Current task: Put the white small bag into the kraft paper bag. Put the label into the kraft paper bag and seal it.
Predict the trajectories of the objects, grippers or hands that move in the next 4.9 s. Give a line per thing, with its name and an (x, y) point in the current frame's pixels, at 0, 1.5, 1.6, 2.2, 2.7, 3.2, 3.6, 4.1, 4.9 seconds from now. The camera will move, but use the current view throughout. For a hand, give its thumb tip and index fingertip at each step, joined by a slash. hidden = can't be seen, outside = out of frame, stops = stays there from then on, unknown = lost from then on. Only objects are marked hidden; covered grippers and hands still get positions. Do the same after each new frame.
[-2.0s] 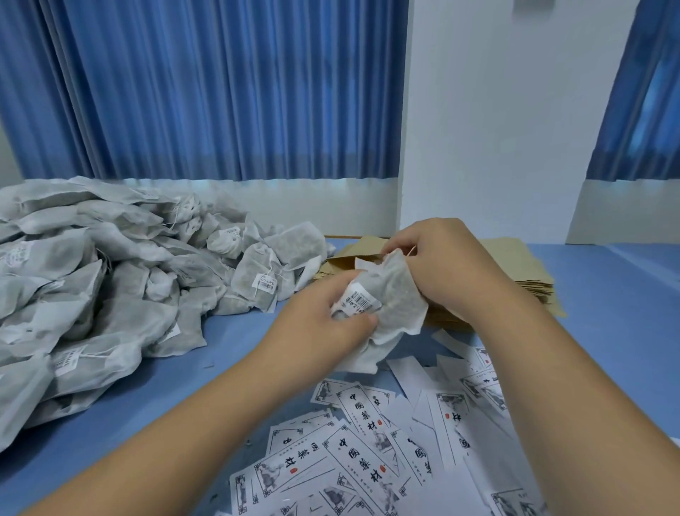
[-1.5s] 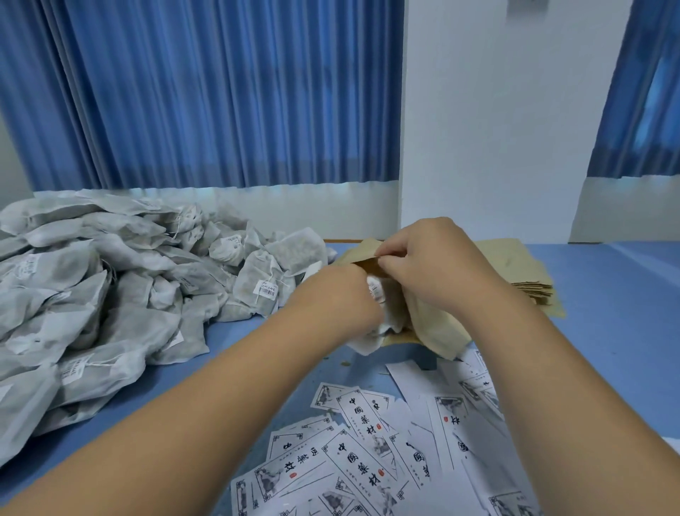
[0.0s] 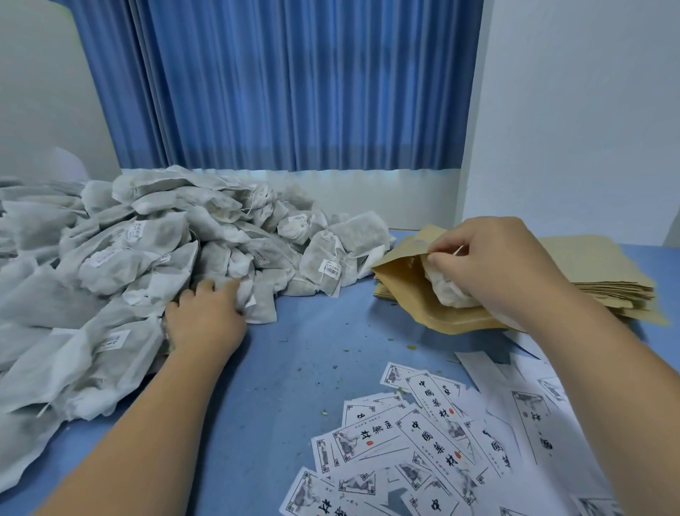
kraft paper bag with window: (425, 285) (466, 285) (481, 289) (500, 284) (461, 273) (468, 287) (466, 284) (459, 284) (456, 285)
small white sachet: (448, 285) (469, 285) hidden hidden hidden hidden hidden hidden hidden
small white sachet: (202, 311) (425, 280) (456, 281) (501, 289) (490, 283) (478, 278) (473, 275) (471, 275) (469, 278)
printed paper label: (436, 402) (436, 402) (436, 402) (436, 402) (436, 402) (436, 402) (436, 402) (436, 402) (413, 384)
left hand: (235, 309)/(235, 280) (383, 300)/(378, 303) (408, 300)/(401, 304) (441, 295)/(453, 281) (446, 285)/(453, 278) (444, 368)/(424, 357) (440, 395)/(421, 372) (427, 387)/(411, 370) (421, 386)/(389, 369)
right hand: (443, 258)/(427, 267) (452, 247)/(445, 255) (450, 247)/(445, 253) (464, 231)/(463, 244) (450, 223)/(452, 236) (459, 235)/(458, 246) (460, 237)/(457, 244) (459, 238)/(455, 245) (457, 243)/(454, 250)

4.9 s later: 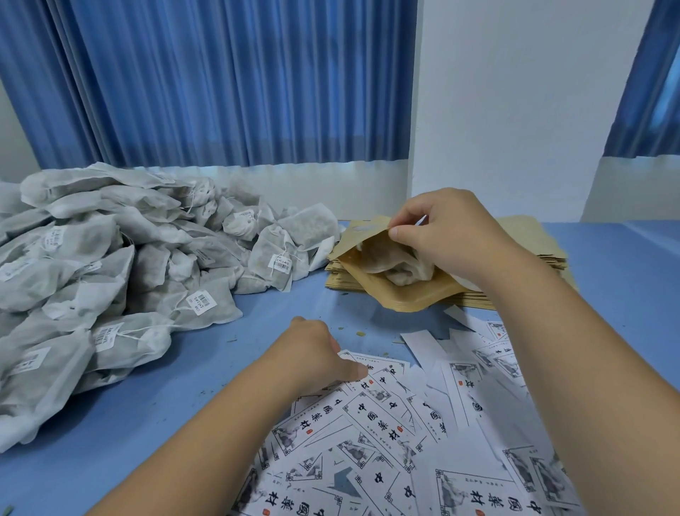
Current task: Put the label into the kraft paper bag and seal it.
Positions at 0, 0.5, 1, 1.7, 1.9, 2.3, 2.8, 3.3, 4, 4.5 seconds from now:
kraft paper bag with window: (395, 269) (399, 269) (426, 268) (402, 238) (399, 234) (382, 239) (364, 193) (322, 304) (361, 369) (351, 431)
small white sachet: (395, 261) (397, 260) (411, 254) (407, 242) hidden hidden hidden (319, 292) (331, 375) (342, 445)
printed paper label: (356, 367) (364, 337) (429, 278) (494, 266) (505, 264) hidden hidden hidden hidden hidden
left hand: (369, 368)/(338, 356) (358, 321)/(355, 313) (395, 277)/(407, 270) (459, 278)/(460, 272) (452, 262)/(451, 258) (429, 253)/(429, 252) (415, 261)/(406, 238) (282, 293)/(254, 257) (297, 388)/(321, 346) (244, 461)/(308, 356)
right hand: (393, 229)/(391, 235) (395, 226)/(392, 233) (407, 216)/(404, 224) (413, 209)/(415, 217) (413, 208)/(414, 214) (405, 208)/(401, 216) (394, 156)/(380, 167) (339, 203)/(328, 210) (306, 468)/(316, 447) outside/(430, 449)

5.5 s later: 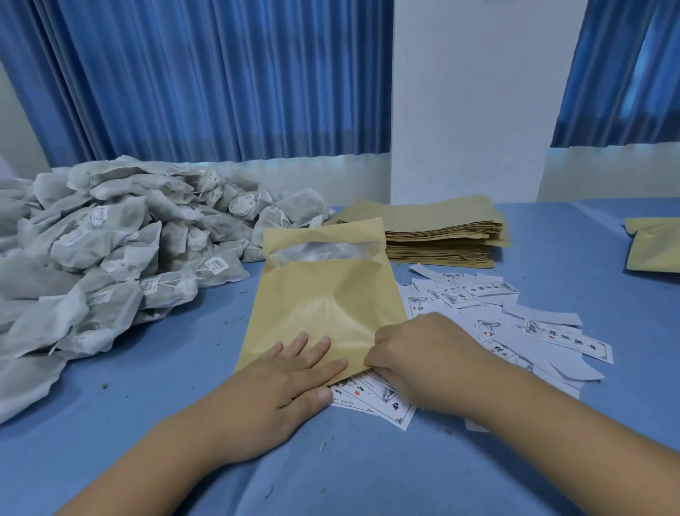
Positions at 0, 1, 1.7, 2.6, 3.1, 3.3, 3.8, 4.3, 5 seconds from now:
left hand: (330, 392)/(351, 352) (305, 384)/(317, 377) (258, 364)/(261, 369) (289, 383)/(279, 378) (309, 375)/(304, 368) (327, 372)/(323, 364) (337, 362)/(329, 371) (259, 371)/(274, 354) (273, 323)/(282, 320)
right hand: (378, 358)/(375, 366) (367, 364)/(358, 371) (403, 356)/(397, 350) (399, 360)/(397, 358) (386, 357)/(385, 356) (392, 359)/(393, 362) (380, 362)/(384, 365) (395, 346)/(391, 342) (396, 334)/(408, 292)

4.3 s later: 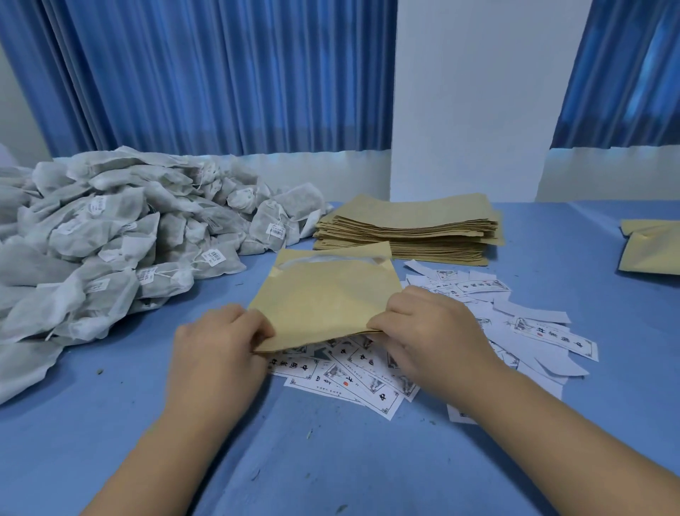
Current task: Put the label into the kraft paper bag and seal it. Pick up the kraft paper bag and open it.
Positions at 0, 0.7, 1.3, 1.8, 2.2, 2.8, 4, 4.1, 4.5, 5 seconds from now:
kraft paper bag with window: (329, 296) (326, 294) (441, 252) (643, 201) (612, 228) stops
kraft paper bag: hidden hidden hidden hidden hidden (409, 206) (387, 206) (376, 204) (393, 254) (383, 257)
flat kraft paper bag: hidden hidden hidden hidden hidden hidden hidden hidden (427, 202) (452, 205)
left hand: (250, 360)/(266, 345) (265, 314)/(274, 312) (416, 281)/(419, 276) (619, 238)/(611, 226) (528, 262)/(536, 255) (341, 251)/(352, 246) (355, 258)/(364, 246) (370, 259)/(372, 244) (411, 264)/(402, 261) (360, 265)/(375, 262)
right hand: (384, 339)/(380, 335) (384, 327)/(399, 287) (539, 315)/(533, 261) outside outside (474, 254)/(465, 250) (437, 225)/(436, 233) (414, 228)/(412, 231) (355, 229)/(354, 241) (353, 216)/(357, 226)

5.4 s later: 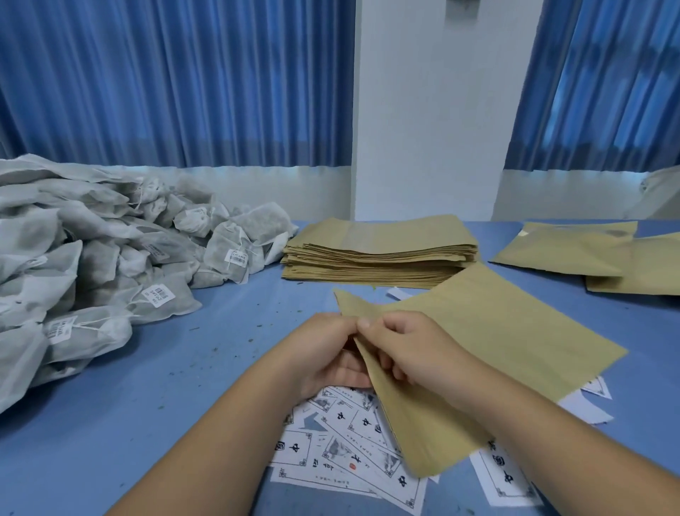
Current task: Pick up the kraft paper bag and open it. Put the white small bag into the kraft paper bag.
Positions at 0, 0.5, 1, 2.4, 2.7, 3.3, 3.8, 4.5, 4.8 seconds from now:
kraft paper bag: (420, 410) (444, 399) (454, 398) (496, 397) (503, 401) (507, 404) (482, 402) (397, 373) (366, 367)
left hand: (372, 333)/(389, 347) (402, 338)/(405, 340) (416, 331)/(414, 341) (433, 342)/(426, 346) (424, 347)/(407, 343) (424, 348)/(408, 341) (409, 344)/(415, 334) (309, 310)/(305, 319) (292, 304)/(276, 319)
right hand: (357, 318)/(373, 348) (381, 296)/(384, 327) (381, 307)/(383, 326) (404, 313)/(433, 331) (412, 317)/(445, 333) (424, 316)/(461, 321) (407, 322)/(438, 336) (339, 274)/(355, 281) (303, 284)/(317, 290)

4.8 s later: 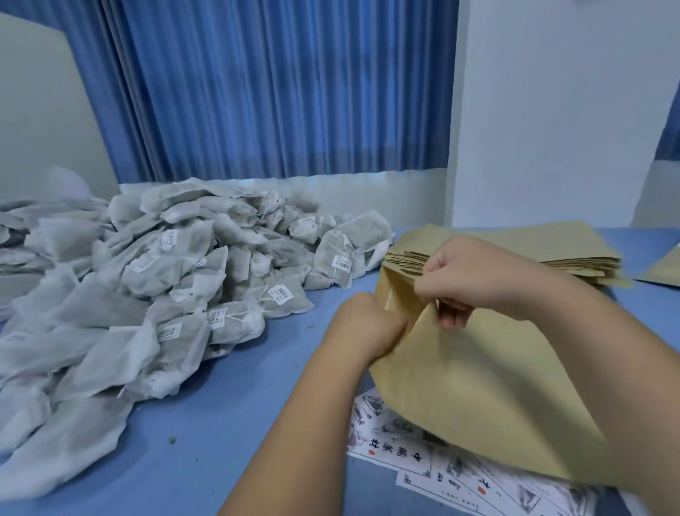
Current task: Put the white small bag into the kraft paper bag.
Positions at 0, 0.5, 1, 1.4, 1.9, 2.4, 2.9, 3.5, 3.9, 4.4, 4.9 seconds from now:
kraft paper bag: (499, 388) (507, 385) (507, 388) (508, 387) (510, 390) (511, 389) (515, 381) (504, 362) (489, 356) (511, 349) (540, 243)
small white sachet with drawstring: (234, 321) (234, 321) (275, 317) (306, 313) (328, 326) (335, 328) (388, 285) (410, 317) (382, 333) (405, 327) (422, 318)
left hand: (407, 313)/(390, 327) (286, 299)/(284, 279) (283, 266)/(270, 267) (313, 325)/(309, 294) (346, 331)/(322, 295) (339, 343)/(318, 304) (405, 307)/(400, 261) (426, 319)/(423, 287) (413, 321)/(389, 332) (456, 323)/(453, 301) (458, 306)/(447, 286)
right hand: (423, 295)/(444, 304) (425, 298)/(439, 303) (422, 303)/(422, 311) (418, 304)/(428, 308) (419, 304)/(432, 308) (419, 306)/(434, 311) (420, 302)/(426, 310) (440, 281)/(463, 290) (424, 293)/(450, 296) (436, 267)/(466, 270) (429, 244)/(450, 249)

